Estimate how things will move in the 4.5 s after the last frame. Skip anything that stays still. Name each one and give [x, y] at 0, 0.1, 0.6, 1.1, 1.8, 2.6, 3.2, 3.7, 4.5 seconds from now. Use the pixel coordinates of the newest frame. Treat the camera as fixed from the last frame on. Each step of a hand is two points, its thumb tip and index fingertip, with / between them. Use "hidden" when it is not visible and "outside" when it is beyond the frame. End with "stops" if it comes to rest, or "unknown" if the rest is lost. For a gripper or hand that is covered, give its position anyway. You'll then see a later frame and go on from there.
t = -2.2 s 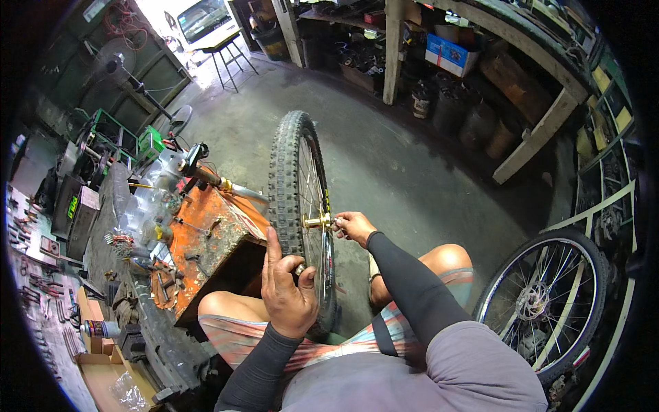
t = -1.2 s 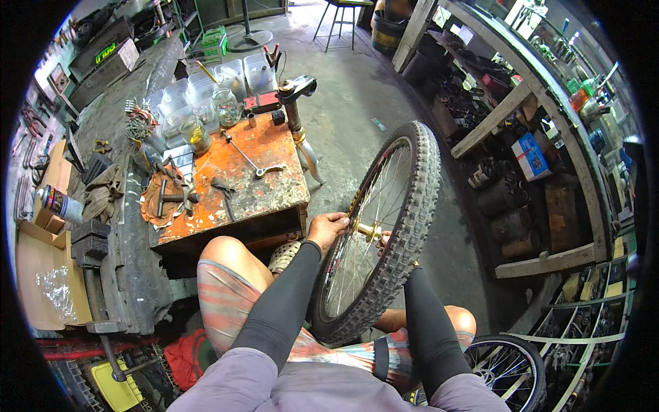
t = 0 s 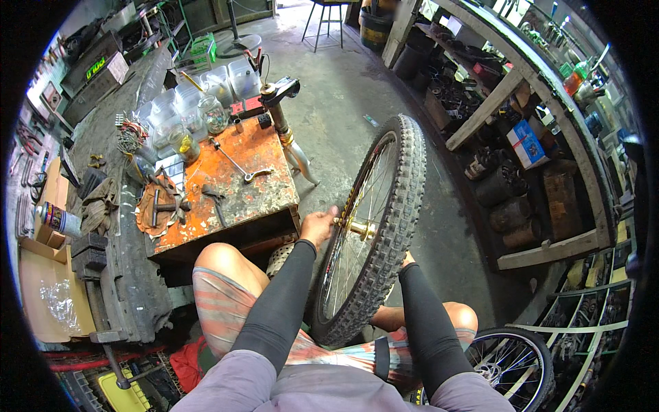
knobby bicycle wheel with gold hub: [369, 230] [372, 229] [370, 230] [373, 229] [376, 230] [373, 230] [364, 228] [341, 221] [335, 222]
left hand: [336, 217]/[336, 217] [341, 216]/[341, 216] [335, 213]/[334, 211] [342, 217]/[341, 213] [345, 217]/[345, 212] [346, 209]/[345, 208] [334, 210]/[333, 214] [319, 210]/[322, 213] [296, 209]/[304, 212]
right hand: [384, 236]/[374, 235] [382, 240]/[373, 237] [382, 238]/[371, 234] [382, 237]/[374, 233] [385, 238]/[380, 232] [389, 235]/[377, 232] [377, 237]/[370, 233] [373, 242]/[369, 226] [382, 227]/[380, 233]

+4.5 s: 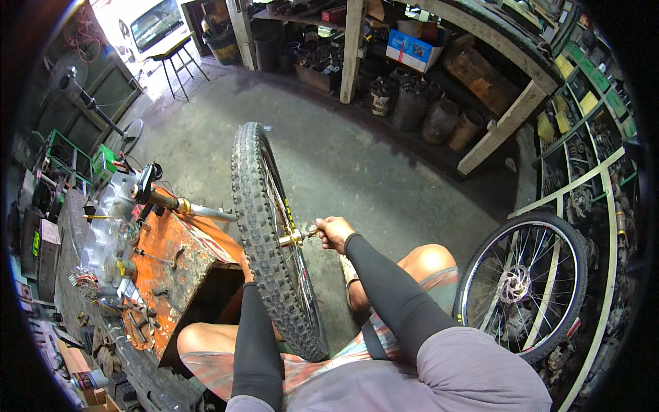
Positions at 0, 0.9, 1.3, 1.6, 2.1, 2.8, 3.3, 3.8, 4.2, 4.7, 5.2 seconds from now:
quick-release skewer with silver lever: [311, 232] [316, 231] [296, 228] [297, 229] [304, 230] stops
right hand: [315, 220]/[317, 226] [300, 232]/[304, 232] [304, 227]/[296, 220] [306, 232]/[298, 220] [314, 211]/[306, 220] [308, 224]/[311, 243] [312, 247]/[306, 226] [302, 229]/[304, 232] [296, 227]/[301, 229] [296, 219]/[301, 226] [310, 216]/[306, 234]

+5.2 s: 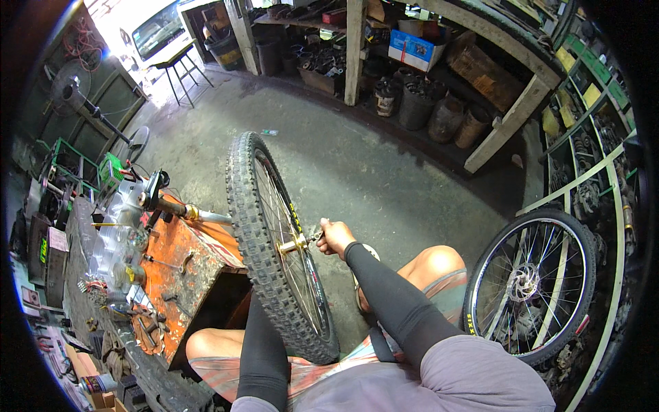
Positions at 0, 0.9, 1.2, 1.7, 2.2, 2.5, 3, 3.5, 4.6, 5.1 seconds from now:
knobby bicycle wheel with gold hub: [282, 247] [296, 246] [282, 246] [286, 217] [279, 210] [286, 210] [289, 213] [298, 212] [327, 197] [355, 194]
quick-release skewer with silver lever: [314, 237] [319, 236] [306, 239] [320, 231] [315, 223] [322, 223] [327, 223] hidden hidden hidden
left hand: [260, 250]/[267, 247] [250, 232]/[251, 228] [305, 272]/[238, 216] [243, 184]/[230, 147] [231, 170]/[209, 127] [231, 169]/[215, 129] [247, 174]/[215, 129] [310, 149]/[274, 115] [290, 282]/[282, 254] [279, 286]/[271, 260]
right hand: [321, 218]/[318, 236] [319, 225]/[317, 236] [306, 221]/[305, 237] [359, 148]/[365, 139] [360, 161]/[375, 135] [353, 167]/[366, 142] [348, 175]/[361, 149] [307, 193]/[317, 149] [378, 149]/[374, 124] [420, 141]/[426, 119]

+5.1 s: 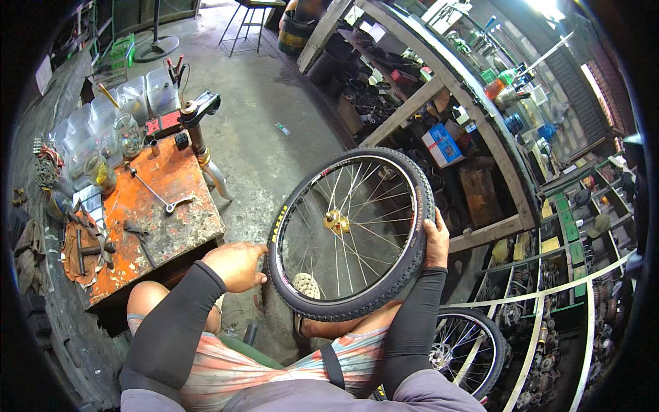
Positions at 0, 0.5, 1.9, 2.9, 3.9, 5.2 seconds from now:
dirty brown rag: [29, 257] [29, 257] hidden [277, 237] [314, 231] [303, 236]
left hand: [263, 278]/[262, 250] [270, 279]/[269, 251] [46, 241]/[42, 235] [292, 241]/[282, 234] [319, 230]/[318, 224] [306, 218]/[304, 222]
right hand: [424, 220]/[433, 206] [425, 221]/[431, 207] [401, 218]/[420, 193] [396, 252]/[419, 222] [398, 255]/[425, 226] [394, 254]/[420, 222]

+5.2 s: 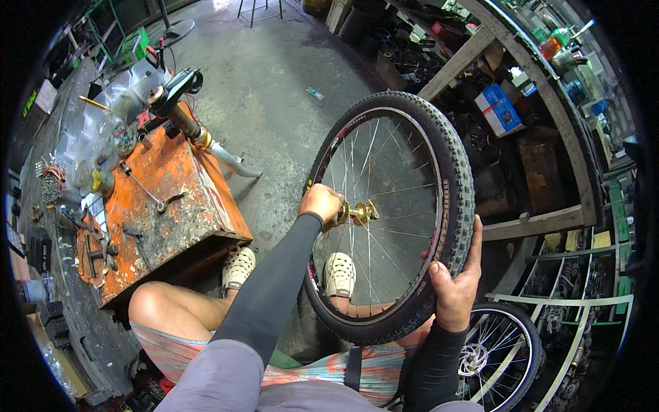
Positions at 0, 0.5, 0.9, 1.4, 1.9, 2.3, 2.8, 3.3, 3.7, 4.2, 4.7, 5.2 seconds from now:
knobby bicycle wheel with gold hub: [383, 216] [364, 206] [370, 213] [377, 218] [384, 213] [384, 213] [383, 209] [380, 209] [374, 209] [381, 214] [405, 229] [408, 233]
dirty brown rag: [336, 214] [316, 213] [337, 222] [341, 232] [335, 212] [336, 213] [369, 191] [369, 182] [321, 204] [326, 202] [321, 200] [318, 205]
left hand: [337, 195]/[335, 199] [332, 204]/[326, 206] [331, 218]/[330, 211] [335, 224]/[332, 219] [343, 197]/[339, 197] [342, 195]/[340, 199] [368, 197]/[370, 188] [367, 191]/[366, 179] [327, 203]/[323, 194] [328, 204]/[325, 197] [323, 198]/[318, 196] [314, 213]/[316, 206]
right hand: [432, 262]/[471, 213] [434, 257]/[479, 211] [437, 255]/[476, 209] [438, 254]/[477, 210] [436, 263]/[478, 217] [440, 261]/[479, 216] [425, 267]/[466, 213] [414, 274]/[454, 213] [420, 268]/[462, 210] [410, 261]/[456, 204] [402, 268]/[452, 207] [408, 269]/[453, 209]

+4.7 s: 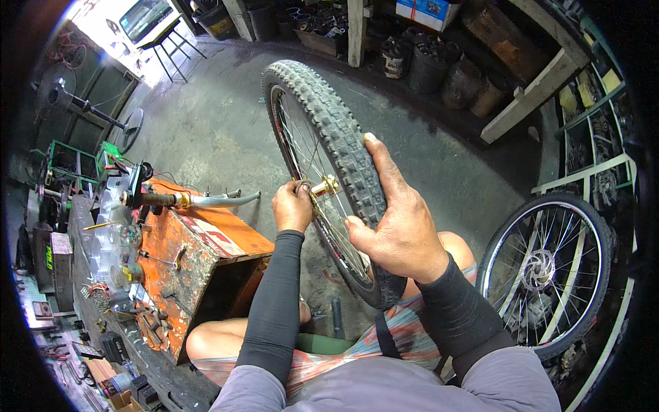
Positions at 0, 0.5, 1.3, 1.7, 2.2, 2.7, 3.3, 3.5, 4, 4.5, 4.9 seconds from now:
knobby bicycle wheel with gold hub: [335, 183] [343, 185] [324, 187] [326, 186] [314, 184] [306, 188] [316, 186] [314, 186] [329, 182] stops
quick-release skewer with silver lever: hidden hidden hidden hidden [319, 175] [305, 187] [310, 188] [308, 189] [330, 178] hidden hidden
dirty brown rag: [305, 188] [305, 195] [305, 203] [282, 194] [288, 202] [308, 193] [310, 187] [311, 192] [310, 191] [305, 194] [299, 194]
left hand: [305, 186]/[302, 186] [305, 204]/[304, 196] [304, 211]/[302, 204] [289, 199]/[288, 197] [284, 198]/[290, 195] [306, 189]/[304, 191] [307, 188]/[306, 184] [315, 196]/[303, 182] [310, 192]/[304, 184] [308, 194]/[300, 193] [300, 193]/[302, 193]
right hand: [357, 221]/[376, 134] [366, 218]/[384, 134] [357, 220]/[372, 134] [357, 227]/[370, 139] [356, 224]/[371, 136] [358, 216]/[371, 130] [376, 210]/[389, 129] [372, 210]/[385, 128] [363, 204]/[379, 121] [356, 212]/[375, 126] [356, 211]/[374, 125]

